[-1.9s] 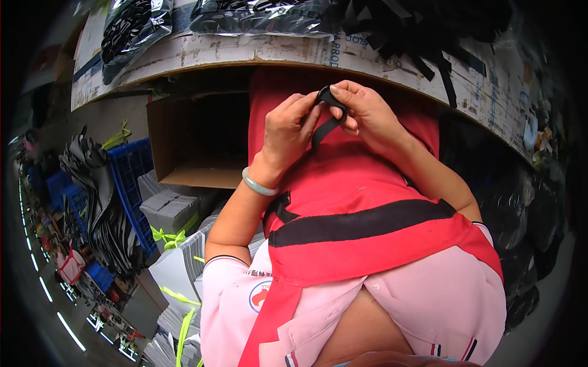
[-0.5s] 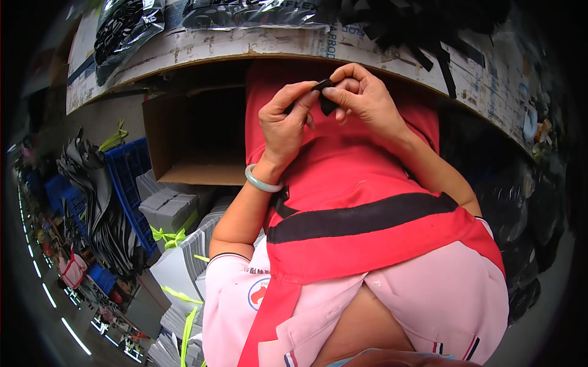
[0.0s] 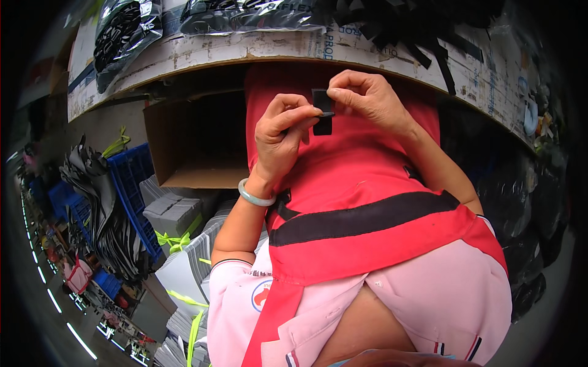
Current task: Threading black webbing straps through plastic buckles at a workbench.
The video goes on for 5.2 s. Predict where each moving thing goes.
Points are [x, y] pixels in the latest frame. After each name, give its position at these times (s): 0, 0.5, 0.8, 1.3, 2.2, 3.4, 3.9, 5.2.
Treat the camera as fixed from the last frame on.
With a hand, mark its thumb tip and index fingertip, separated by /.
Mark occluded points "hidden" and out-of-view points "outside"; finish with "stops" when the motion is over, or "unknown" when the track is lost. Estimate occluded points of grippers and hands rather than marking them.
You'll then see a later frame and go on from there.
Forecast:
black webbing strap: [322, 110] [309, 116] hidden hidden hidden hidden hidden hidden
black plastic buckle: [324, 114] [309, 138] hidden hidden hidden hidden hidden hidden
black webbing strap: hidden hidden hidden hidden hidden [341, 115] [342, 103] [343, 113]
black plastic buckle: hidden hidden hidden [320, 103] [329, 103] [331, 88] [330, 86] [345, 123]
left hand: [312, 120]/[318, 112] [290, 137]/[296, 129] [216, 133]/[221, 119] [304, 99]/[321, 92] [327, 104]/[333, 104] [325, 97]/[330, 89] [323, 91]/[324, 82] [334, 126]/[342, 118]
right hand: [332, 95]/[328, 98] [319, 100]/[318, 93] [307, 124]/[304, 118] [330, 98]/[328, 102] [455, 47]/[460, 44] [345, 87]/[338, 86] [345, 101]/[350, 110] [349, 93]/[346, 95]

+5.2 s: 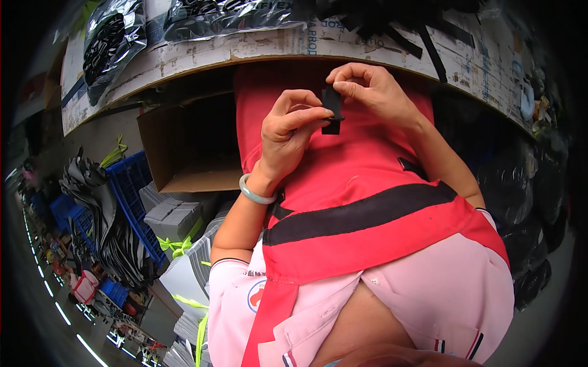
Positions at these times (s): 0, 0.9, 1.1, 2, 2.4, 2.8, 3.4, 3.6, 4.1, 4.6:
black webbing strap: hidden hidden [389, 36] [336, 121] [335, 115] [323, 104] [315, 105] [317, 115] [309, 119] hidden
black plastic buckle: hidden [236, 117] [285, 105] [297, 96] [310, 103] [306, 95] [309, 97] [315, 109] [311, 131] hidden
left hand: [323, 122]/[330, 113] [233, 124]/[232, 113] [282, 109]/[284, 99] [304, 107]/[302, 95] [307, 112]/[306, 101] [300, 96]/[309, 92] [306, 107]/[305, 95] [310, 120]/[311, 106] [302, 139]/[304, 129] [210, 77]/[205, 62]
right hand: [336, 87]/[334, 89] [395, 33]/[394, 25] [385, 45]/[379, 35] [318, 99]/[320, 112] [316, 89]/[309, 91] [318, 101]/[317, 96] [320, 93]/[321, 98] [321, 97]/[320, 101] [312, 104]/[315, 96] [305, 130]/[304, 127]

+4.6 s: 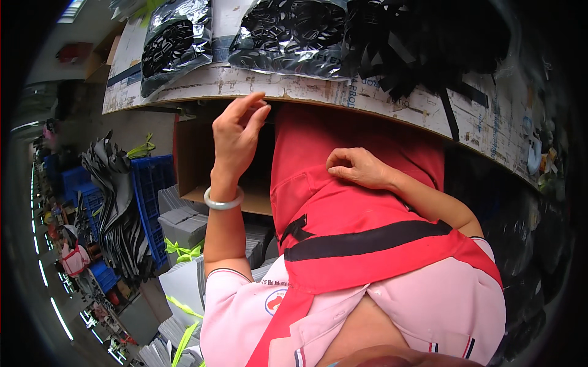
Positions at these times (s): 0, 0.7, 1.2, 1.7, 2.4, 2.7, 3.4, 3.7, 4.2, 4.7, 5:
handful of black plastic buckles: hidden [268, 30] [347, 122] [340, 151] [340, 152] [341, 154] [343, 155] [344, 155] [346, 156] hidden hidden
black webbing strap: [449, 116] [449, 116] [449, 116] [449, 116] [428, 98] hidden hidden hidden hidden hidden [407, 107]
black plastic buckle: hidden hidden hidden hidden hidden hidden hidden hidden hidden [384, 137] [405, 104]
left hand: [264, 109]/[261, 95] [277, 19]/[274, 20] [347, 105]/[357, 103] [346, 134]/[350, 147] [343, 134]/[349, 139] [345, 136]/[349, 141] [348, 137]/[350, 143] [349, 137]/[352, 143] [353, 139]/[355, 145] [381, 134]/[383, 141] [405, 102]/[400, 106]
right hand: [332, 171]/[331, 169] [337, 168]/[335, 166] [361, 113]/[356, 112] [391, 121]/[390, 112] [422, 101]/[426, 93] [420, 100]/[418, 89] [411, 113]/[415, 101] [413, 114]/[415, 102] [416, 115]/[411, 106] [405, 114]/[400, 103] [404, 123]/[405, 109]

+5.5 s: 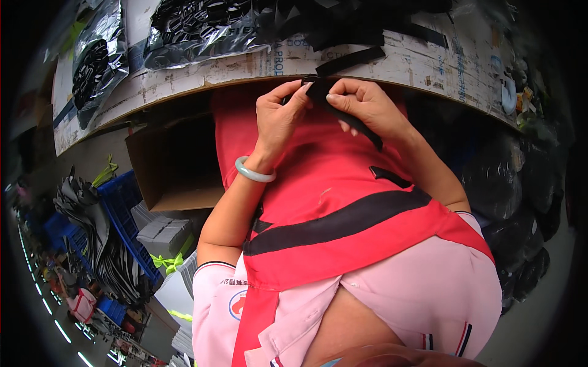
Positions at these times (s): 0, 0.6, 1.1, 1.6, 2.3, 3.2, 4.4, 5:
handful of black plastic buckles: hidden hidden hidden hidden hidden [184, 195] [253, 146] [262, 143]
black webbing strap: [349, 117] [318, 120] [299, 107] [293, 123] [290, 134] [214, 166] hidden hidden
black plastic buckle: [310, 83] [298, 99] [288, 103] [291, 108] [294, 148] [225, 181] hidden hidden
black webbing strap: [350, 61] [350, 61] [350, 61] [350, 61] [350, 61] [350, 61] [348, 64] [312, 136]
black plastic buckle: hidden hidden hidden hidden hidden hidden [255, 118] [278, 111]
left hand: [311, 88]/[315, 84] [292, 109]/[291, 96] [280, 103]/[287, 102] [285, 116]/[284, 108] [288, 152]/[289, 144] [165, 180]/[177, 155] [246, 118]/[258, 118] [279, 122]/[276, 116]
right hand: [333, 96]/[331, 103] [308, 91]/[300, 95] [304, 107]/[313, 109] [295, 117]/[309, 126] [300, 119]/[298, 120] [236, 149]/[230, 135] [340, 76]/[340, 64] [291, 109]/[289, 116]

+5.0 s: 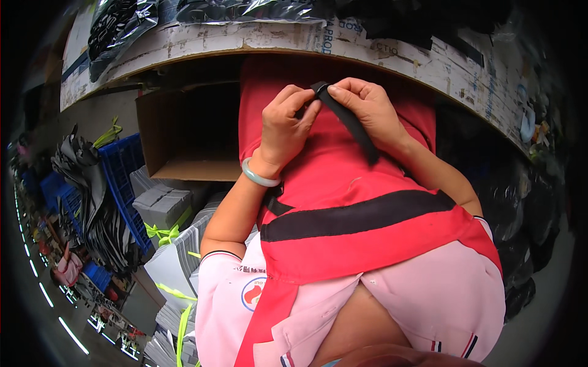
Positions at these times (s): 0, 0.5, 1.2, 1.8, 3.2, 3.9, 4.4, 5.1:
black webbing strap: [351, 122] [344, 114] [326, 105] [327, 107] hidden hidden hidden hidden
black plastic buckle: [319, 89] [323, 89] [323, 96] [327, 120] hidden hidden hidden hidden
black webbing strap: hidden hidden hidden hidden hidden [399, 67] [359, 118] [347, 112]
black plastic buckle: hidden hidden hidden hidden [304, 106] [314, 100] [323, 78] [323, 83]
left hand: [318, 101]/[315, 94] [311, 90]/[321, 93] [314, 104]/[317, 94] [315, 122]/[324, 114] [306, 109]/[306, 100] [314, 101]/[317, 98] [320, 90]/[326, 85] [310, 84]/[325, 87]
right hand: [334, 89]/[329, 97] [333, 96]/[330, 87] [337, 90]/[330, 95] [338, 90]/[334, 91] [341, 91]/[340, 89] [383, 74]/[383, 60] [340, 89]/[337, 100] [336, 87]/[331, 81]

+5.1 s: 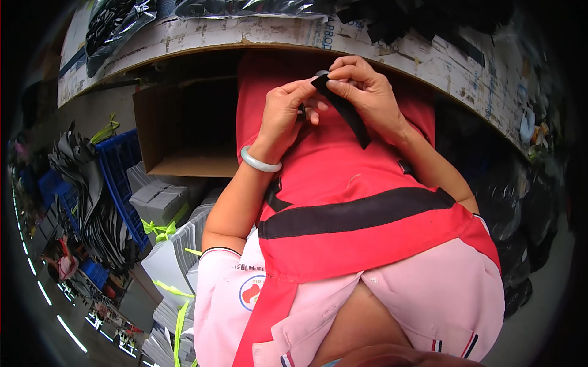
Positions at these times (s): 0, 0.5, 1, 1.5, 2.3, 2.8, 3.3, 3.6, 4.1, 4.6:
black webbing strap: [345, 108] [333, 97] [328, 108] [314, 111] hidden hidden hidden hidden hidden hidden
black plastic buckle: [321, 79] [325, 80] [330, 108] [310, 131] hidden hidden hidden hidden hidden hidden
black webbing strap: hidden hidden hidden hidden [382, 66] [343, 119] [351, 107] [346, 108] [340, 120] [323, 95]
black plastic buckle: hidden hidden hidden hidden [287, 97] [299, 84] [307, 82] [309, 82] [309, 84] [315, 81]
left hand: [308, 80]/[322, 83] [318, 89]/[319, 79] [321, 113]/[327, 105] [296, 133]/[301, 123] [291, 99]/[297, 87] [298, 93]/[308, 92] [304, 94]/[304, 80] [304, 95]/[306, 84] [297, 85]/[309, 82] [309, 87]/[311, 79]
right hand: [334, 83]/[329, 77] [335, 91]/[344, 91] [336, 93]/[334, 94] [327, 93]/[331, 84] [380, 59]/[377, 47] [319, 95]/[316, 104] [327, 78]/[325, 88] [327, 77]/[322, 86] [321, 85]/[315, 83] [327, 91]/[330, 79]

